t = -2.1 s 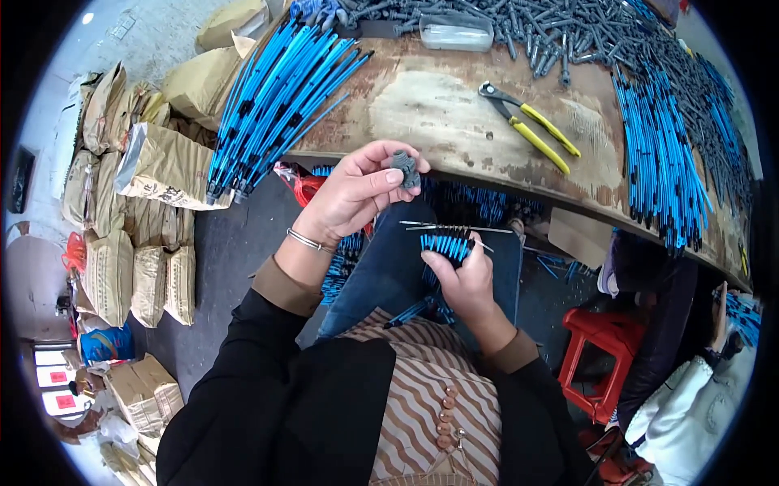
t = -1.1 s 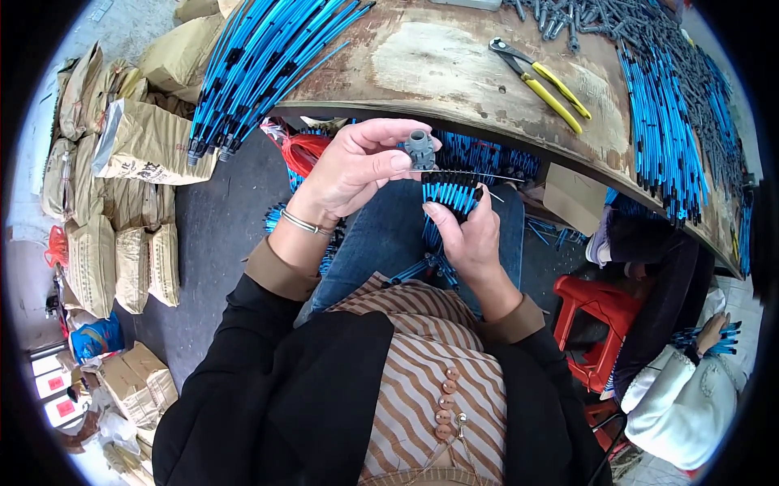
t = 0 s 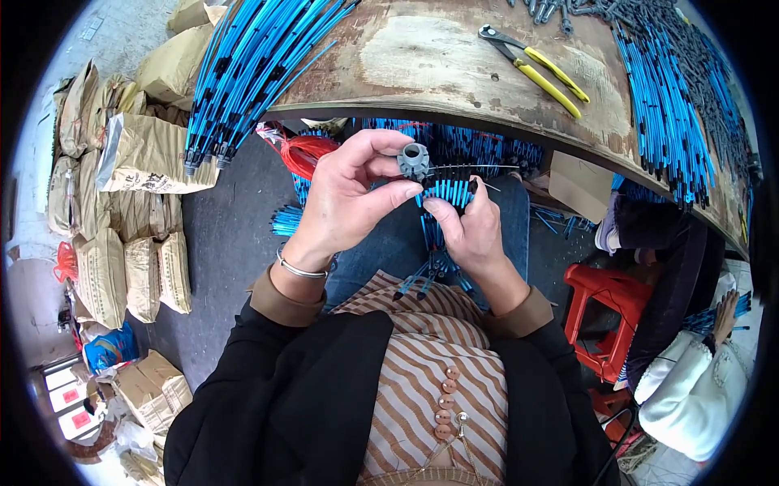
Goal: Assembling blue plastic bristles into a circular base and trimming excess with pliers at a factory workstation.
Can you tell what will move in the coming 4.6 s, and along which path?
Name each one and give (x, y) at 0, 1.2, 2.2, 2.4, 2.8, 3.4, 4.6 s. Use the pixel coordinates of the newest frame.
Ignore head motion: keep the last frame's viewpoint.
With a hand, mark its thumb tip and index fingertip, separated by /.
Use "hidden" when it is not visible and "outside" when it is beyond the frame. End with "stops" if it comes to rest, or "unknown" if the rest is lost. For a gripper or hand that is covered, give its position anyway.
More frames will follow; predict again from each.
grey plastic notched hub: (414, 160) (394, 165) (377, 200) (377, 184) (399, 182) (394, 119) (343, 152)
wired bundle of blue ribs: (444, 204) (425, 212) (405, 230) (403, 228) (418, 235) (415, 206) (375, 211)
left hand: (409, 194)/(409, 138) (400, 193)/(396, 149) (373, 226)/(392, 180) (381, 220)/(390, 171) (390, 209)/(401, 162) (400, 141)/(387, 121) (364, 174)/(360, 145)
right hand: (424, 206)/(447, 182) (414, 202)/(434, 180) (401, 218)/(418, 207) (403, 214)/(419, 206) (411, 213)/(431, 209) (404, 163)/(428, 159) (372, 196)/(392, 198)

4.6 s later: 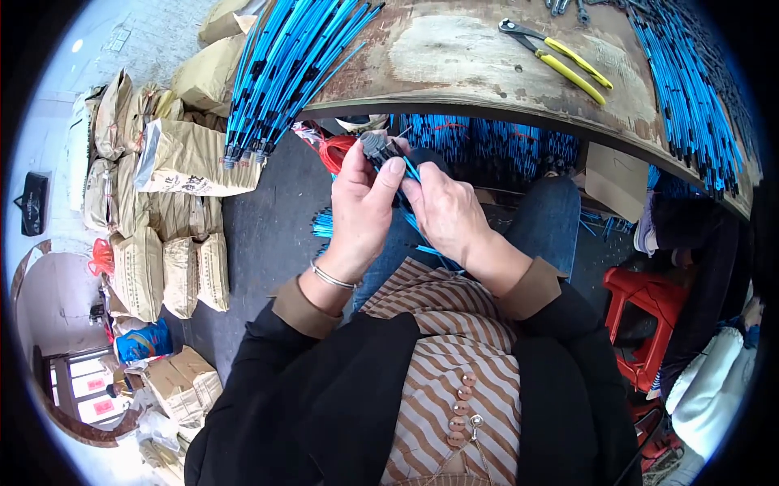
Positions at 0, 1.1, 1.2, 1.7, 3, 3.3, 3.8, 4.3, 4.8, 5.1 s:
grey plastic notched hub: (375, 143) (364, 165) (365, 167) (359, 187) (385, 167) (402, 177) (418, 177) (421, 178) (431, 202) (427, 209)
wired bundle of blue ribs: (408, 200) (401, 222) (404, 227) (412, 231) (431, 213) (440, 230) (433, 237) (432, 241) (427, 258) (445, 263)
yellow-handled pliers: (556, 57) (556, 57) (556, 57) (556, 57) (556, 57) (547, 51) (555, 169) (522, 167) (531, 225) (514, 256)
left hand: (396, 164)/(391, 136) (400, 182)/(380, 149) (401, 183)/(382, 151) (403, 210)/(390, 169) (422, 177)/(410, 166) (438, 191)/(433, 173) (457, 208)/(457, 165) (473, 230)/(452, 176) (471, 242)/(465, 172) (462, 272)/(477, 205)
right hand: (405, 186)/(425, 188) (401, 198)/(418, 201) (403, 200)/(420, 203) (416, 214)/(425, 211) (497, 150)/(497, 134) (551, 64)/(560, 37) (537, 209)/(528, 143) (537, 172)/(491, 167) (555, 241)/(512, 204) (543, 308)/(508, 247)

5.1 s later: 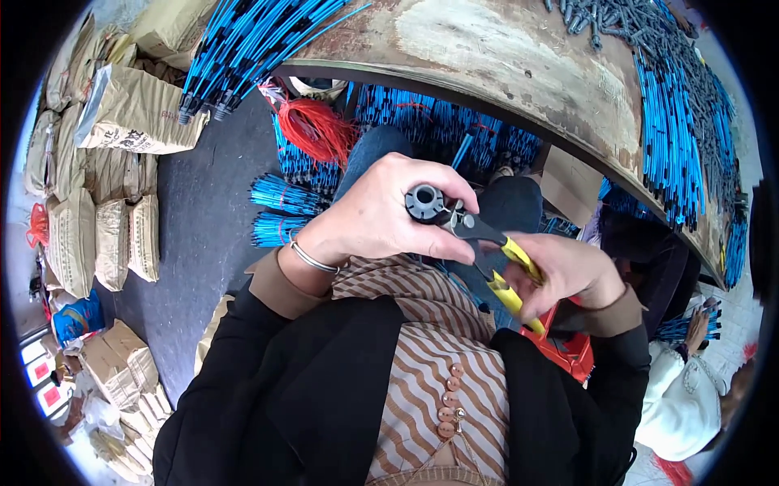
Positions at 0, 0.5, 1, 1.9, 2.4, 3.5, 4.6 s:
grey plastic notched hub: (424, 202) (415, 200) (430, 217) (438, 198) (431, 204) (441, 177) (431, 182)
wired bundle of blue ribs: (438, 262) (431, 224) (448, 234) (449, 217) (436, 255) (441, 241) (428, 244)
yellow-handled pliers: (497, 258) (492, 259) (498, 274) (512, 228) (499, 238) (512, 218) (530, 200)
left hand: (454, 272)/(480, 207) (447, 272)/(472, 209) (453, 281)/(484, 230) (477, 248)/(484, 202) (466, 242)/(473, 208) (478, 220)/(487, 167) (464, 229)/(464, 189)
right hand: (523, 310)/(491, 248) (528, 331)/(486, 287) (536, 347)/(482, 308) (548, 268)/(532, 198) (522, 271)/(506, 237) (544, 263)/(531, 224) (549, 198)/(532, 189)

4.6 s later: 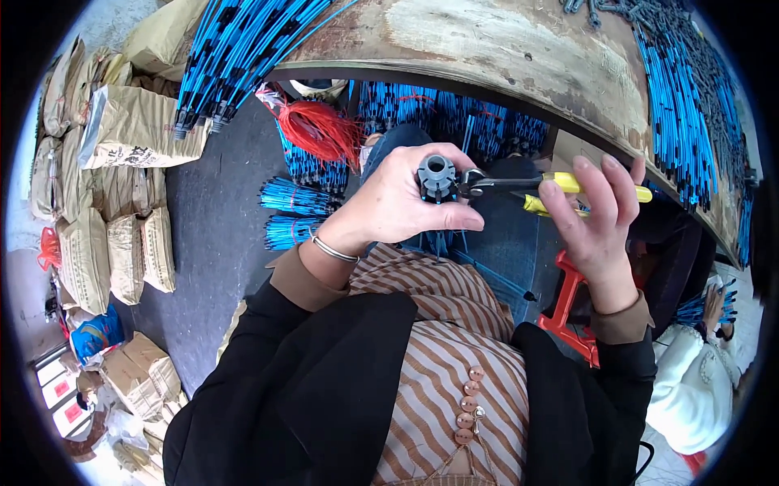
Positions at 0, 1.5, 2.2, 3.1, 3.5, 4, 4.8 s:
grey plastic notched hub: (437, 176) (464, 217) (462, 206) (439, 193) (430, 173) (222, 115) hidden
wired bundle of blue ribs: (438, 241) (476, 239) (478, 267) (459, 255) (452, 242) (385, 178) (566, 214)
yellow-handled pliers: (542, 190) (522, 285) (529, 255) (520, 248) (506, 239) (590, 80) (598, 90)
left hand: (475, 223)/(472, 181) (474, 280)/(497, 226) (483, 266)/(496, 222) (467, 244)/(478, 206) (465, 225)/(477, 178) (271, 109)/(298, 77) (428, 150)/(443, 158)
right hand: (561, 186)/(542, 177) (558, 344)/(514, 289) (551, 303)/(533, 225) (540, 282)/(528, 241) (539, 283)/(531, 251) (592, 107)/(610, 78) (583, 231)/(626, 184)

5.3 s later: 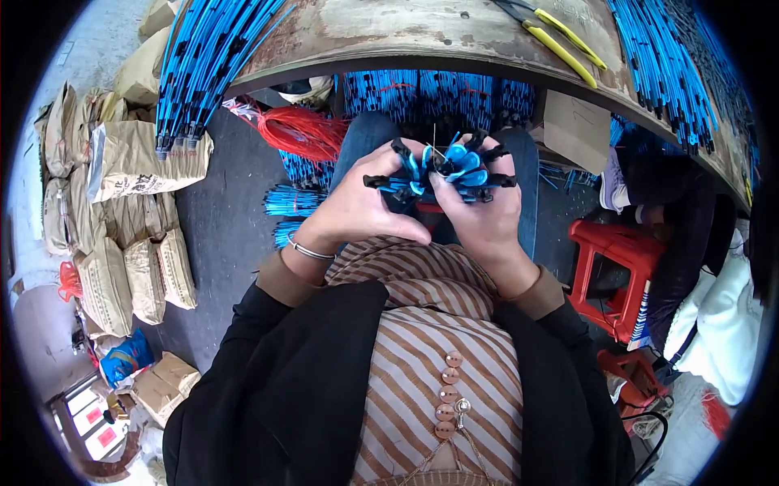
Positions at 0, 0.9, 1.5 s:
wired bundle of blue ribs: (443, 170) (429, 197) (429, 184)
left hand: (426, 211)/(432, 167) (419, 205)/(428, 185) (425, 178)/(428, 173)
right hand: (430, 193)/(459, 142) (427, 219)/(432, 198) (424, 200)/(434, 199)

